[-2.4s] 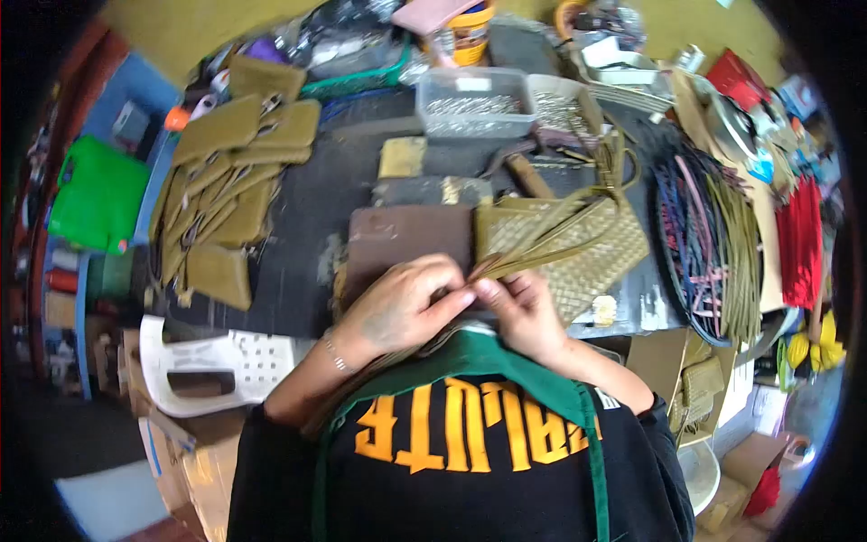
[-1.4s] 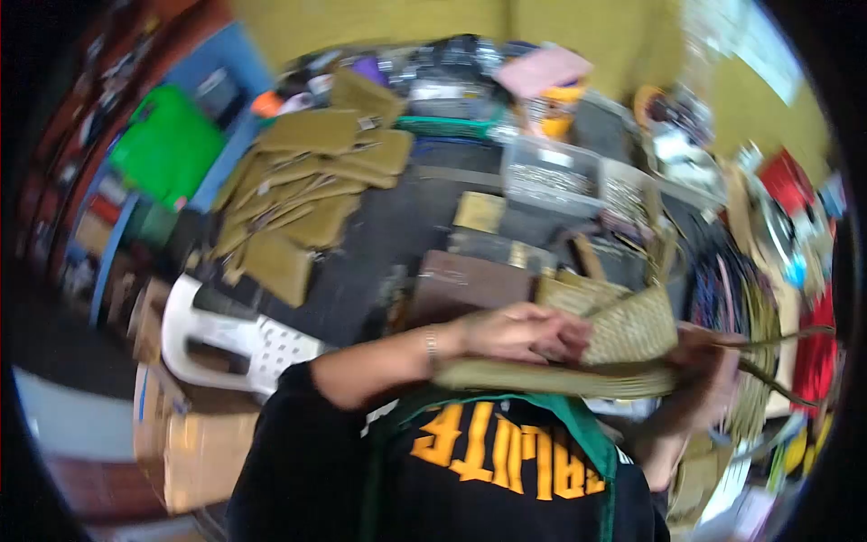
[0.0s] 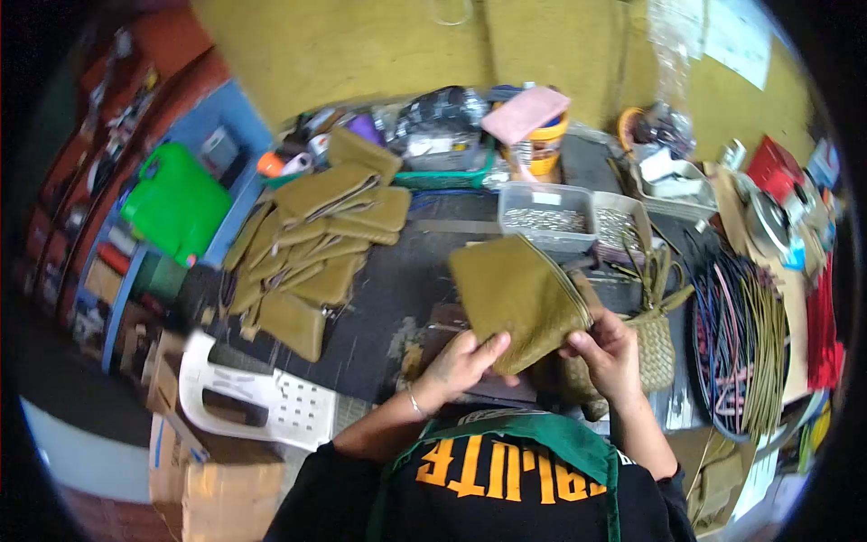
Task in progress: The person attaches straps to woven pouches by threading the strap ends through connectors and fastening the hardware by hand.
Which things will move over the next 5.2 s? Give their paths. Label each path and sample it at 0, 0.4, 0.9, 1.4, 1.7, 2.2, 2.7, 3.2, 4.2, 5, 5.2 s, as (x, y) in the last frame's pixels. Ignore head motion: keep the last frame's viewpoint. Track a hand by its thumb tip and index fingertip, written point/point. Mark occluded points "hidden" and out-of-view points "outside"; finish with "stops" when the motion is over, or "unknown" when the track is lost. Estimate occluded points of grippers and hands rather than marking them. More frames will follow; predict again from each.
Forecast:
olive woven zipper pouch: (518, 301) (510, 318) (549, 309) (537, 307) (496, 341) (482, 401) (480, 405) (481, 409) (483, 418) stops
olive leather strap: hidden hidden hidden hidden hidden hidden hidden (760, 339) (653, 316) stops
left hand: (510, 338)/(516, 347) (529, 375)/(532, 338) (522, 346)/(526, 309) (504, 326)/(498, 308) (461, 415)/(453, 378) (551, 390)/(545, 386) (545, 387)/(541, 399) (549, 391)/(562, 390) (554, 366)/(556, 386) (547, 371)/(561, 358) (545, 373)/(559, 363)
right hand: (571, 335)/(569, 315) (554, 358)/(558, 346) (548, 321)/(549, 343) (605, 285)/(602, 303) (600, 285)/(595, 298) (560, 378)/(572, 372) (743, 394)/(748, 397) (749, 346)/(746, 343) (674, 301)/(673, 298) (680, 309)/(678, 287) (678, 308)/(679, 283)

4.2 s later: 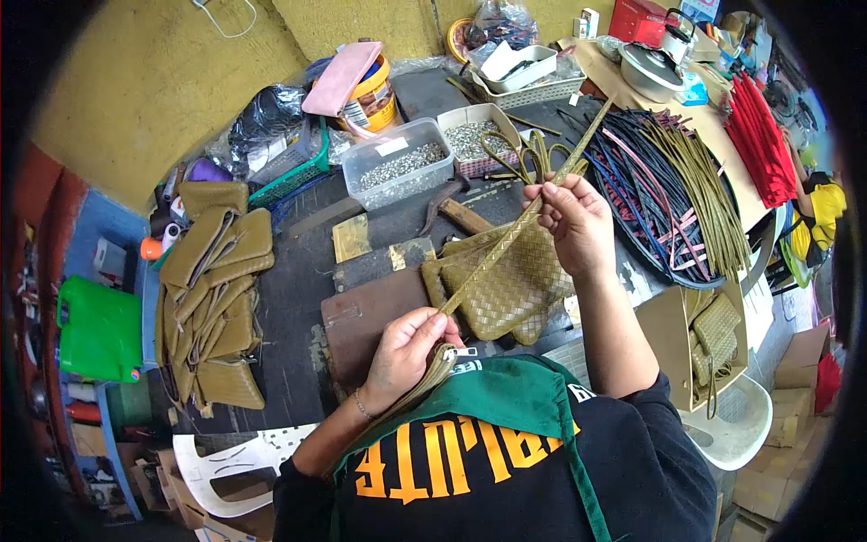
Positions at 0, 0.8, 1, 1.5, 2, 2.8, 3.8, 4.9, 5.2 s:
olive woven zipper pouch: (413, 393) (410, 399) (410, 398) (407, 395) (409, 391) (412, 384) (410, 380) (398, 383) (397, 383)
left hand: (440, 317)/(456, 335) (435, 325)/(440, 306) (435, 327)/(440, 312) (434, 321)/(436, 307) unknown
right hand: (549, 185)/(547, 182) (562, 190)/(551, 168) (560, 190)/(549, 163) (554, 191)/(544, 168) (548, 193)/(542, 175) (544, 198)/(539, 180) (536, 204)/(535, 187) (576, 190)/(563, 188) (581, 192)/(571, 189)

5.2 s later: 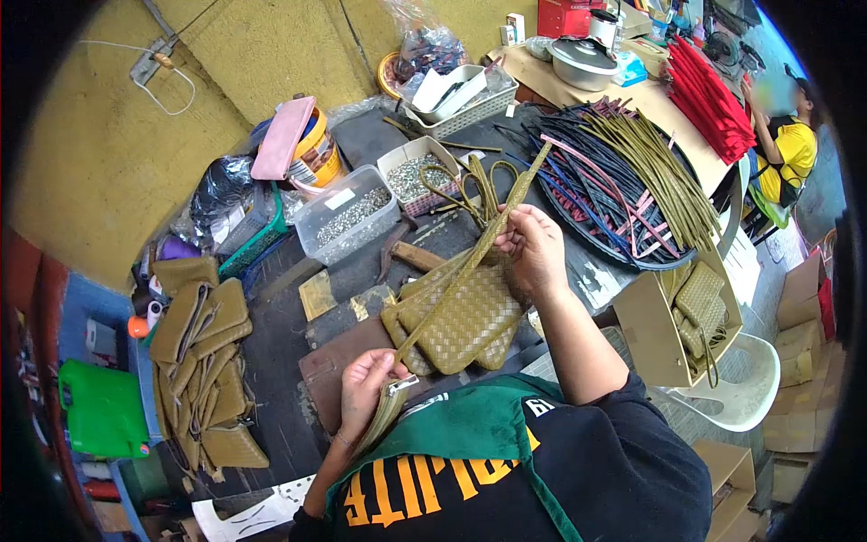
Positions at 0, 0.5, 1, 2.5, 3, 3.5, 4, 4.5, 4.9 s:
olive leather strap: (481, 248) (486, 247) (492, 250) (501, 266) (505, 264) (496, 261) stops
left hand: (386, 356)/(395, 354) (391, 357)/(399, 355) (400, 362)/(402, 347) (419, 362)/(419, 345) (415, 363)/(415, 348) (408, 361)/(408, 353) stops
right hand: (515, 211)/(505, 211) (519, 211)/(512, 213) (527, 210)/(522, 211) (549, 213)/(543, 215) (548, 205)/(541, 210) (549, 206)/(536, 201) stops

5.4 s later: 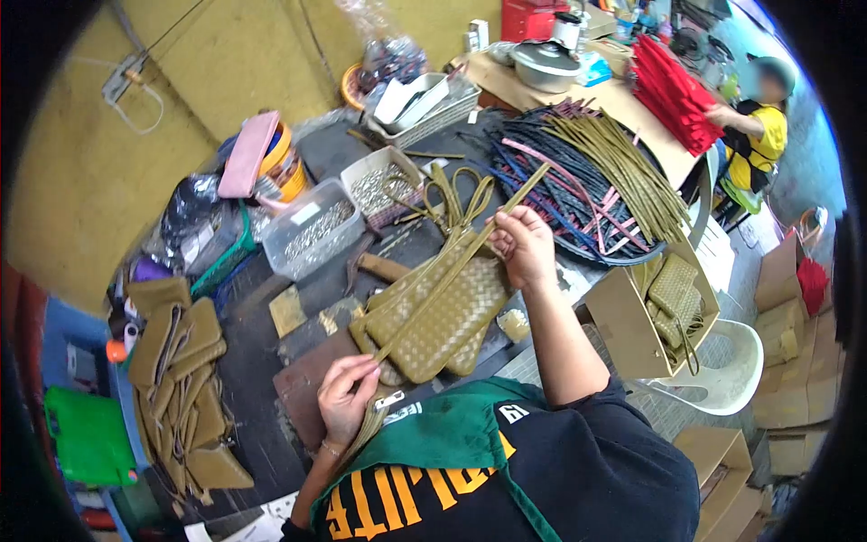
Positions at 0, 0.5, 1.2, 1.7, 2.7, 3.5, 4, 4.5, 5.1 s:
olive woven zipper pouch: (360, 434) (359, 435) (360, 444) (367, 430) (363, 434) (365, 434) (338, 458) (338, 467) (341, 470)
olive leather strap: (463, 260) (467, 260) (435, 270) (442, 252) (442, 239) (434, 242) (419, 285) (396, 311) (400, 296)
left hand: (376, 371)/(373, 364) (377, 373)/(374, 366) (383, 368)/(384, 356) (387, 369)/(387, 358) (386, 372)/(387, 361) (385, 368)/(384, 356) (366, 386)/(388, 390) (363, 386)/(369, 381) (369, 389)/(377, 385)
right hand: (502, 213)/(502, 212) (500, 215)/(505, 216) (437, 267)/(428, 245) (432, 277)/(427, 246) (437, 285)/(443, 245) (415, 296)/(421, 275) (408, 306)/(404, 297) (386, 342)/(384, 313) (383, 351)/(379, 315)

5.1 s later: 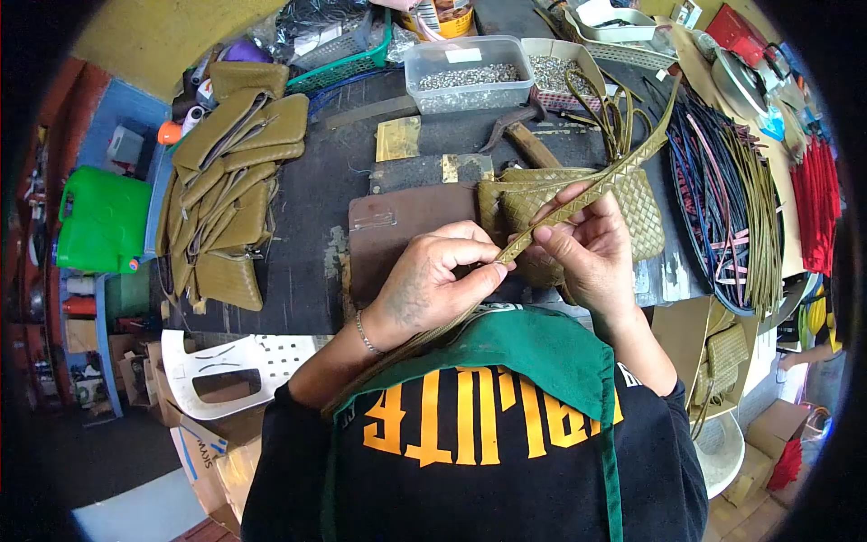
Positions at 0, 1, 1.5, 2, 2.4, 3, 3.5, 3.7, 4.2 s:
olive woven zipper pouch: (406, 350) (365, 287) (345, 337) (363, 348) (378, 355) (370, 377) (347, 399) (374, 366) (373, 395)
olive leather strap: (600, 187) (393, 135) (405, 139) (423, 140) (466, 148) (484, 156) (516, 160) (510, 147) (543, 174)
left hand: (498, 268)/(508, 267) (371, 222)/(382, 219) (395, 208)/(404, 211) (415, 217)/(419, 217) (449, 230)/(444, 225) (456, 259)/(450, 246) (456, 268)/(449, 247) (464, 261)/(457, 249) (484, 288)/(480, 277)
right hand: (544, 233)/(561, 191) (552, 61)/(558, 59) (549, 72)/(558, 72) (553, 39)/(550, 34) (493, 212)/(485, 205) (473, 243)/(481, 226) (468, 248)/(482, 224) (477, 251)/(477, 215) (535, 94)/(537, 76)

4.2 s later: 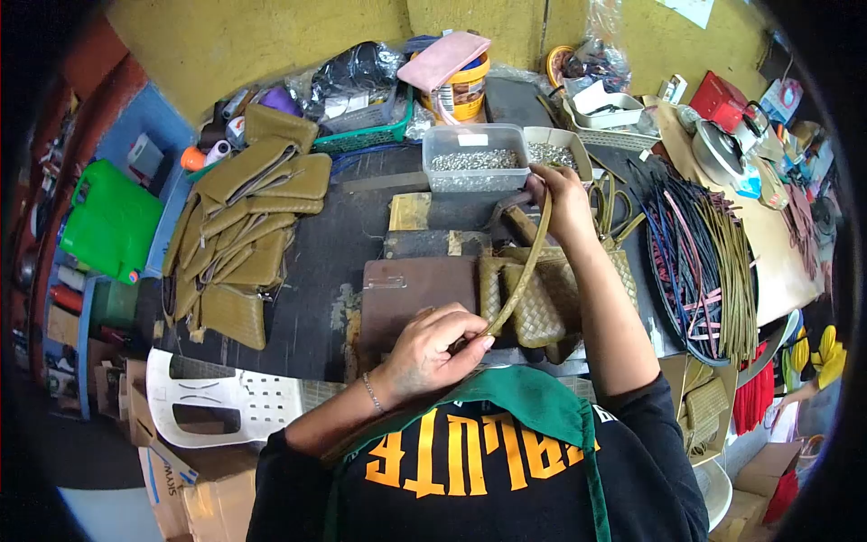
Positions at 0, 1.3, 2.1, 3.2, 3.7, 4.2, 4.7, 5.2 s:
olive woven zipper pouch: (386, 423) (359, 427) stops
olive leather strap: (535, 251) (631, 366) (633, 361) (649, 359) (637, 390) (625, 410) (629, 372) (630, 364)
left hand: (485, 339)/(483, 330) (474, 349)/(474, 336) (478, 353)/(475, 340) (488, 355)/(489, 341) (487, 364)/(483, 355) (482, 366)/(483, 350) (481, 358)/(482, 347) (489, 355)/(486, 344)
right hand: (533, 183)/(536, 167) (516, 331)/(530, 321) (510, 342)/(519, 322) (503, 349)/(523, 323) (503, 365)/(513, 349) (503, 364)/(506, 347) (500, 351)/(512, 338) (504, 348)/(512, 337)

